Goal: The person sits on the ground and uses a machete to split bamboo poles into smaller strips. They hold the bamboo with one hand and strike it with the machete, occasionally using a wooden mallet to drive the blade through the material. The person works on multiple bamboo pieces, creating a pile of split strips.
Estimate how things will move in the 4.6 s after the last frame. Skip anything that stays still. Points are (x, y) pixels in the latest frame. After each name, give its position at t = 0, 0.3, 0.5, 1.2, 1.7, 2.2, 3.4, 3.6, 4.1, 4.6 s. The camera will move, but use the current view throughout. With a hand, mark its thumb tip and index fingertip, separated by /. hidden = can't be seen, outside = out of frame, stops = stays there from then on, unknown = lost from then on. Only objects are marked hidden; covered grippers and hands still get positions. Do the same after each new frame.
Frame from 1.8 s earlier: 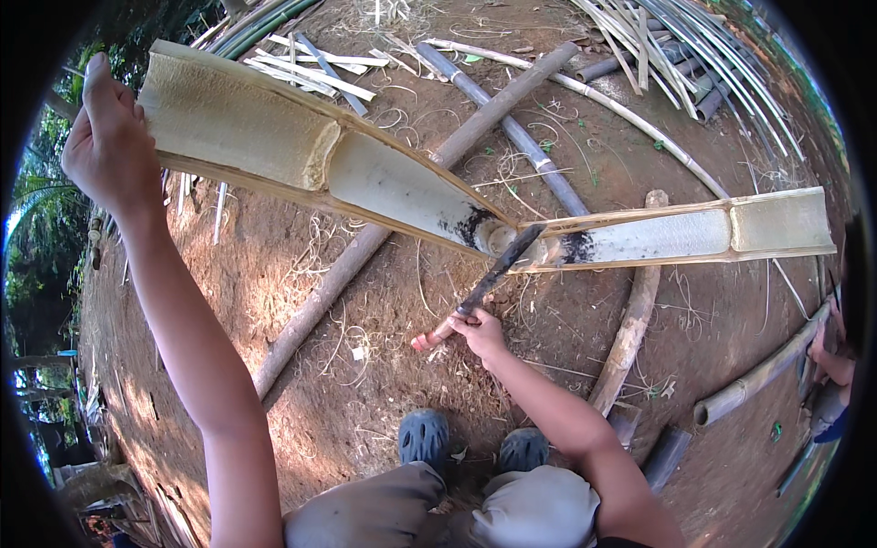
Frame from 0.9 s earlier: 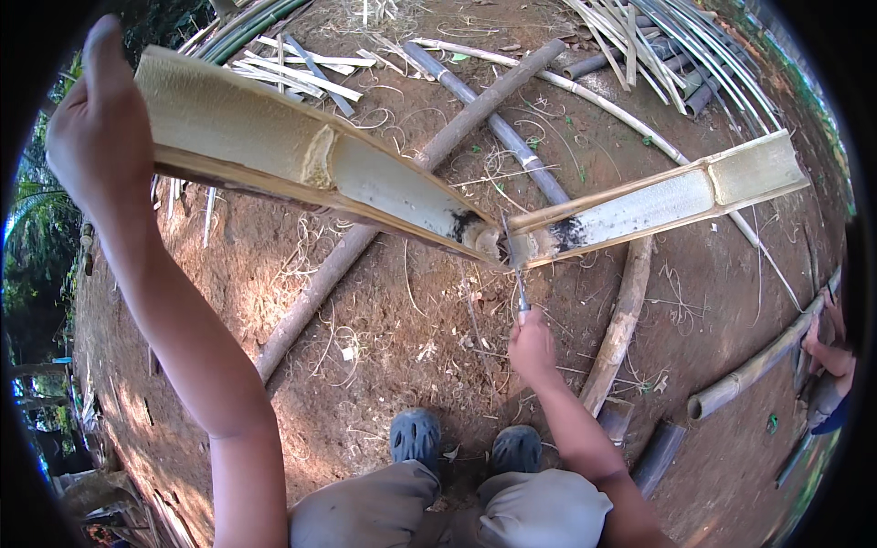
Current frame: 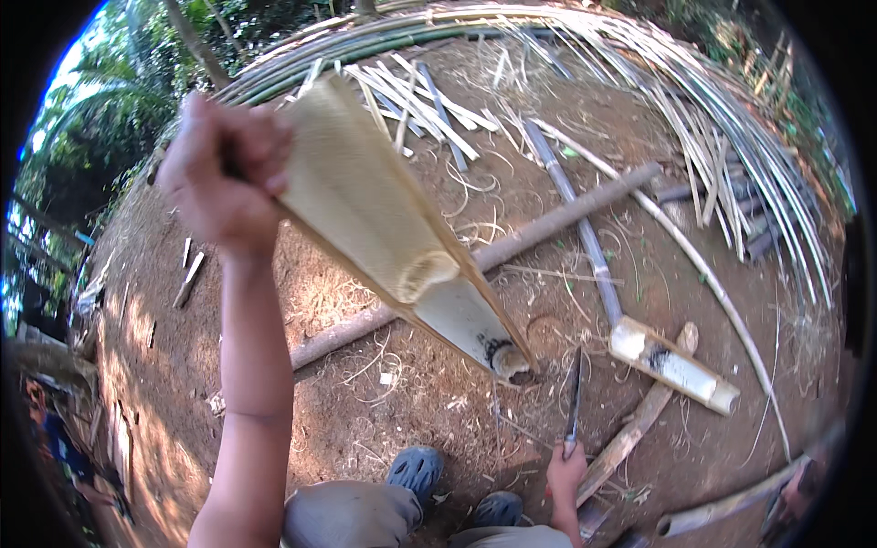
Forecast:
machete with red-tipped handle: (573, 414) (654, 331) (757, 223) (774, 115) (709, 184) (636, 177) (644, 187) (638, 188) (632, 187) (642, 190)
dark-skinned bamboo half pole: (411, 260) (543, 212) (733, 271) (653, 196) (648, 252) (659, 265) (642, 270) (642, 271) (646, 276) (656, 283)
left hand: (173, 114)/(245, 147) outside (691, 123)/(635, 2) (597, 242)/(570, 180) (610, 268)/(598, 224) (604, 274)/(595, 232) (592, 280)/(592, 231) (593, 281)/(592, 232) (592, 290)/(593, 235) (596, 301)/(602, 243)
right hand: (560, 443)/(563, 447) (611, 411)/(629, 406) (637, 332)/(691, 305) (681, 184)/(727, 181) (731, 326)/(730, 323) (686, 342)/(699, 323) (693, 336)/(707, 324) (692, 341)/(705, 328) (694, 345)/(708, 332) (691, 349)/(704, 366)

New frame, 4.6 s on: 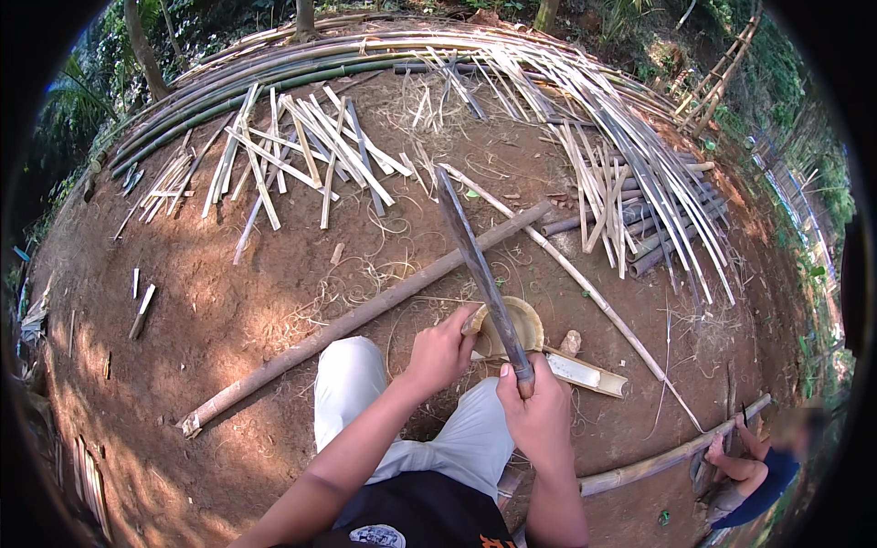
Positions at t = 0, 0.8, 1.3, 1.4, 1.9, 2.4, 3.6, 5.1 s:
machete with red-tipped handle: (489, 292) (544, 381) (504, 350) (504, 350) (441, 332) (453, 302) (477, 310) (479, 317)
dark-skinned bamboo half pole: (507, 329) (501, 384) (490, 361) (498, 360) (476, 359) (480, 333) (489, 349) (501, 346)
left hand: (471, 338)/(474, 307) (495, 402)/(497, 365) (490, 388)/(481, 368) (486, 380)/(478, 365) (432, 347)/(429, 349) (446, 325)/(445, 323) (384, 261)/(383, 248) (475, 336)/(470, 323)
right hand: (502, 370)/(517, 377) (528, 440)/(539, 451) (507, 419)/(515, 427) (504, 414)/(514, 421) (462, 400)/(484, 405) (478, 371)/(497, 385) (477, 380)/(485, 395) (482, 388)/(501, 394)

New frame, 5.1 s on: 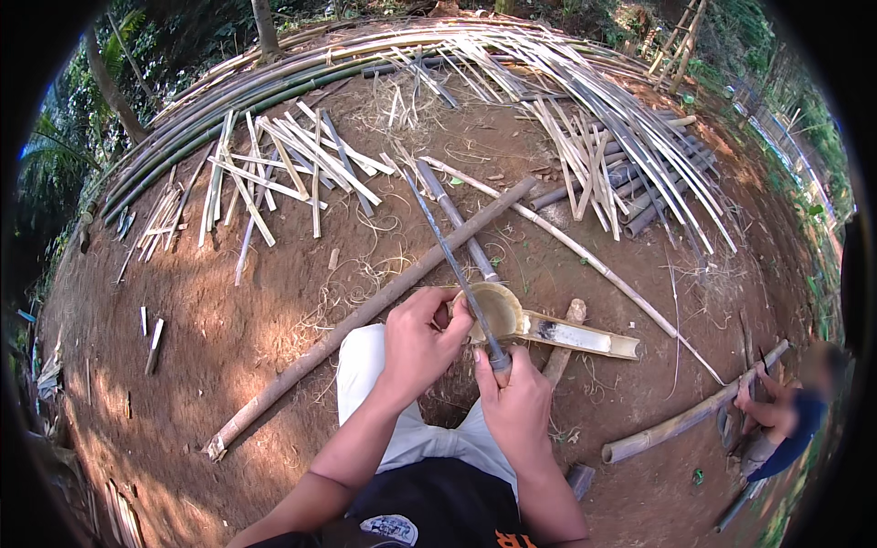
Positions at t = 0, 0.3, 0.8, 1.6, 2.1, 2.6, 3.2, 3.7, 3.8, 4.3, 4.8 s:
machete with red-tipped handle: (466, 288) (465, 283) (466, 281) (508, 267) (494, 285) (483, 296) (473, 300) (454, 305) (454, 313) (462, 322) (469, 323)
dark-skinned bamboo half pole: (491, 312) (491, 311) (491, 307) (486, 301) (495, 290) (499, 293) (497, 296) (472, 299) (462, 295) (477, 301) (491, 304)
left hand: (463, 305)/(457, 294) (465, 305)/(454, 301) (447, 283)/(440, 289) (582, 172)/(551, 154) (520, 198)/(506, 195) (502, 202)/(503, 185) (495, 183)/(501, 153) (408, 198)/(415, 183) (370, 215)/(380, 208) (444, 292)/(427, 296) (453, 293)/(439, 291)
right hand: (478, 356)/(500, 361) (481, 356)/(503, 361) (485, 346)/(504, 359) (517, 315)/(530, 333) (501, 326)/(517, 344) (491, 336)/(510, 350) (488, 341)/(507, 358) (463, 353)/(488, 373) (457, 355)/(484, 377) (456, 365)/(477, 382) (434, 362)/(442, 365)

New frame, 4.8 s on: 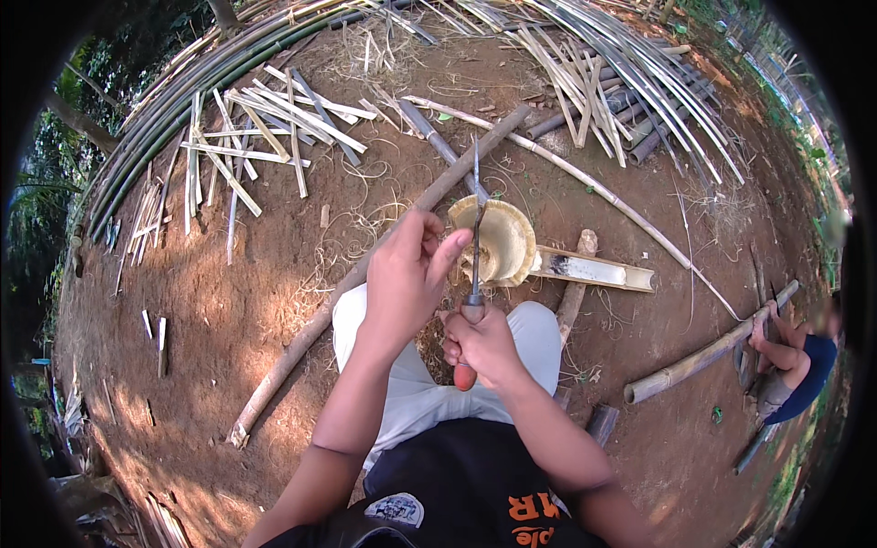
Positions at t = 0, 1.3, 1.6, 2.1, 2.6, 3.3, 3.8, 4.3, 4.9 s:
machete with red-tipped handle: (476, 267) (444, 153) (457, 153) (447, 149) (449, 146) (458, 165) (510, 147) (473, 194) (469, 199)
dark-skinned bamboo half pole: (497, 244) (443, 207) (454, 208) (448, 207) (448, 206) (442, 205) (480, 198) (497, 185) (499, 186)
wooden log mallet: (570, 304) (561, 314) (577, 324) (565, 416) (573, 317) (549, 321) (717, 148) (583, 174) (562, 190)
left hand: (453, 236)/(436, 236) (392, 191)/(380, 217) (404, 190)/(394, 208) (393, 187)/(385, 202) (395, 183)/(385, 205) (405, 208)/(395, 216) (445, 192)/(431, 199) (463, 203)/(445, 210) (463, 202)/(448, 215)
right hand: (442, 316)/(451, 318) (537, 345)/(556, 341) (560, 338)/(558, 341) (551, 429)/(556, 424) (566, 296)/(550, 299) (568, 355)/(582, 339) (653, 259)/(700, 239) (613, 268)/(632, 224) (579, 261)/(599, 227)

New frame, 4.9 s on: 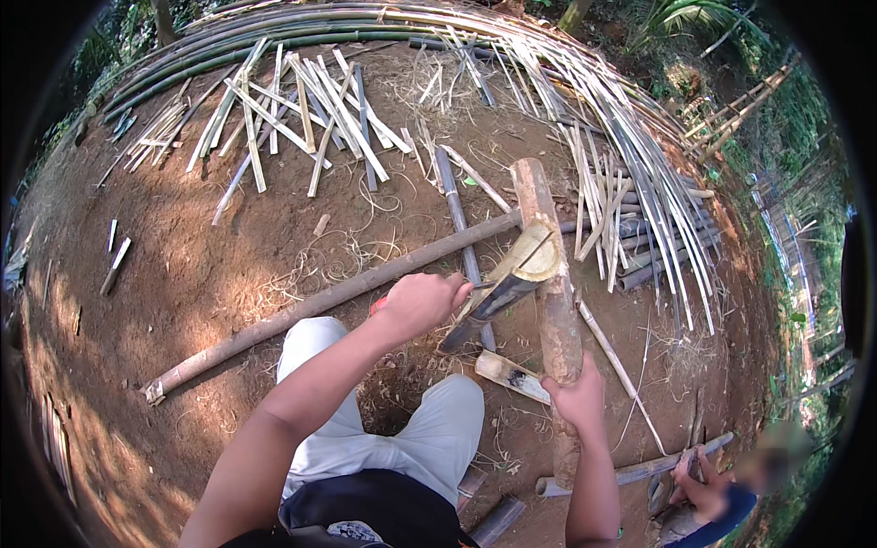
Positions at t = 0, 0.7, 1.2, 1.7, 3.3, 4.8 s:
machete with red-tipped handle: (476, 288) (475, 326) (462, 325) (449, 324) (387, 362) (379, 372)
dark-skinned bamboo half pole: (507, 288) (541, 340) (542, 322) (536, 303) (561, 326) (465, 361)
wooden log mallet: (556, 308) (641, 328) (559, 334) (526, 329) (478, 361) (407, 380)
narrow dark bamboo strip: hidden (543, 301) (535, 288) (523, 272) (533, 255) hidden
left hand: (470, 290)/(449, 293) (483, 333)/(463, 332) (466, 332)/(453, 333) (455, 330)/(443, 334) (436, 346)/(424, 350) (426, 328)/(418, 333)
right hand: (548, 379)/(577, 354) (603, 406)/(640, 382) (550, 394)/(581, 371) (528, 395)/(556, 371) (483, 406)/(509, 387) (515, 341)/(543, 318)

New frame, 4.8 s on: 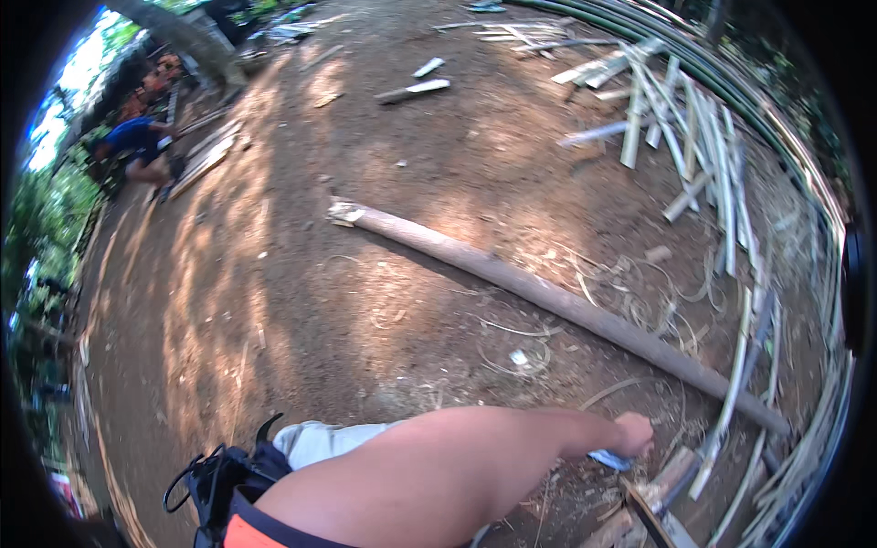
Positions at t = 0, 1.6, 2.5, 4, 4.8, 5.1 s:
dark-skinned bamboo half pole: (650, 521) (675, 515) outside outside hidden (784, 475)
narrow dark bamboo strip: hidden (660, 336) (706, 323) (658, 351) (722, 400) (722, 400)
left hand: (647, 449)/(634, 443) (611, 371)/(599, 363) (618, 378)/(611, 365) (577, 376)/(572, 354) unknown
right hand: outside (733, 512)/(755, 513) (711, 530)/(740, 533) (706, 530)/(741, 530) (775, 473)/(771, 520) (686, 486)/(702, 499)

